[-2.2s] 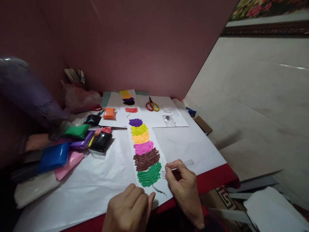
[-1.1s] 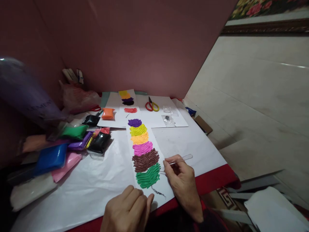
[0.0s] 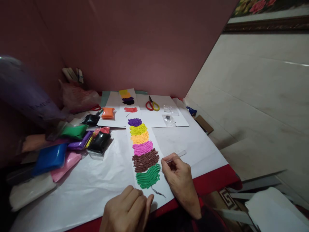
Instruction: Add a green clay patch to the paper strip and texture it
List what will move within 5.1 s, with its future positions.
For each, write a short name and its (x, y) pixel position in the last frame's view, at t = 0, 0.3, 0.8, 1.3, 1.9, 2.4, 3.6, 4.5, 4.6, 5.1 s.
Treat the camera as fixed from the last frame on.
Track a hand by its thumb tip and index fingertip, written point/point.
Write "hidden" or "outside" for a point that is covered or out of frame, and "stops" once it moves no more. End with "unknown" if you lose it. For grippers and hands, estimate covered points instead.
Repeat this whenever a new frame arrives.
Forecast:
clear plastic fork: (172, 159) (174, 160) (171, 159) (172, 158) (179, 193) (167, 198) (138, 176) (139, 177) (139, 177) (136, 180)
left hand: (147, 197)/(148, 209) (146, 197)/(148, 211) (147, 196)/(150, 208) (146, 197)/(148, 209) (150, 205)/(152, 195) unknown
right hand: (163, 160)/(162, 164) (163, 160)/(163, 164) (164, 159)/(162, 165) (165, 159)/(165, 165) (163, 192)/(159, 193) (174, 220)/(160, 192) (167, 166)/(166, 177) stops

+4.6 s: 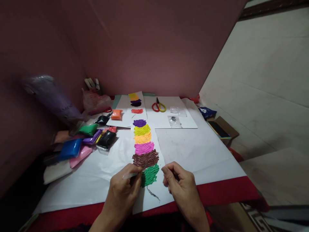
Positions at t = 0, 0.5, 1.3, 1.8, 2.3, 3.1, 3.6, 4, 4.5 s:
clear plastic fork: (134, 174) (131, 175) (130, 174) (130, 172) (128, 172) (127, 172) (122, 172) (110, 173) (131, 172)
left hand: (138, 172)/(143, 172) (136, 173)/(141, 175) (138, 173)/(142, 174) (136, 171)/(140, 174) (136, 171)/(138, 173) (133, 171)/(137, 174) (132, 170)/(134, 173) (129, 168)/(129, 170) (142, 170)/(143, 169)
right hand: (163, 167)/(164, 177) (163, 166)/(164, 178) (163, 166)/(165, 179) (163, 166)/(165, 178) (163, 166)/(165, 178) (163, 166)/(165, 178) (163, 167)/(165, 179) (159, 170)/(159, 183) (160, 169)/(160, 181)

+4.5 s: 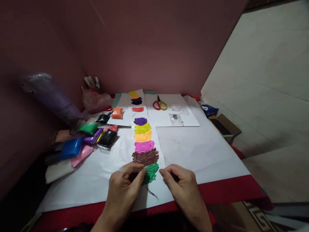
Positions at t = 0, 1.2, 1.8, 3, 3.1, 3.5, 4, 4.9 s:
clear plastic fork: (133, 171) (132, 170) (131, 170) (131, 171) (131, 171) (113, 175) (112, 175) (118, 172)
left hand: (144, 169)/(145, 168) (140, 168)/(142, 167) (137, 168)/(140, 167) (137, 169)/(140, 167) (137, 169)/(139, 168) (129, 168)/(129, 167) (127, 170)/(129, 171) (129, 169)/(130, 174)

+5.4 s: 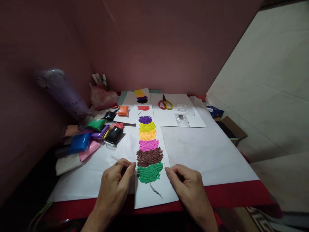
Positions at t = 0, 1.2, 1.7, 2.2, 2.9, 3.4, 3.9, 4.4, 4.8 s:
clear plastic fork: (125, 166) (122, 165) (121, 168) (124, 167) (125, 165) (121, 163) (120, 174) (121, 175) (124, 177)
left hand: (135, 163)/(135, 171) (132, 162)/(132, 170) (134, 166)/(135, 173) (134, 164)/(135, 172) (133, 162)/(132, 172) (131, 161)/(129, 171) (132, 171)/(133, 179) (134, 174)/(136, 180) (136, 177)/(138, 184)

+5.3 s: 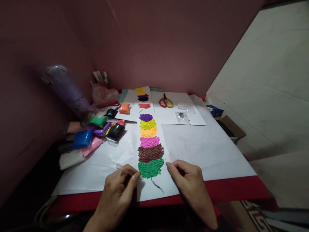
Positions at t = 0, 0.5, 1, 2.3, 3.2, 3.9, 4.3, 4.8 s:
clear plastic fork: (129, 173) (129, 172) (123, 170) (131, 168) (134, 170) (135, 171) (131, 169) (125, 169)
left hand: (138, 172)/(139, 178) (136, 169)/(136, 178) (134, 168)/(134, 177) (141, 166)/(143, 174) (143, 170)/(145, 177) (142, 170)/(142, 178) (137, 168)/(136, 178) (136, 169)/(136, 176)

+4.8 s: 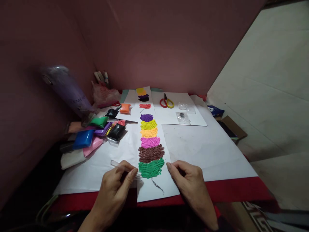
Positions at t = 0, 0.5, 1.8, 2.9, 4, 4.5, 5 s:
clear plastic fork: (126, 169) (134, 172) (131, 171) hidden (169, 168) (168, 170) (173, 169)
left hand: (136, 169)/(137, 176) (143, 172)/(145, 179) (138, 170)/(139, 179) (164, 219)/(181, 218) (149, 193)/(155, 195) stops
right hand: (168, 163)/(170, 177) (169, 163)/(171, 177) (168, 163)/(171, 177) (163, 209)/(166, 221) (162, 169)/(161, 171) (164, 168)/(161, 173) (168, 167)/(165, 171)

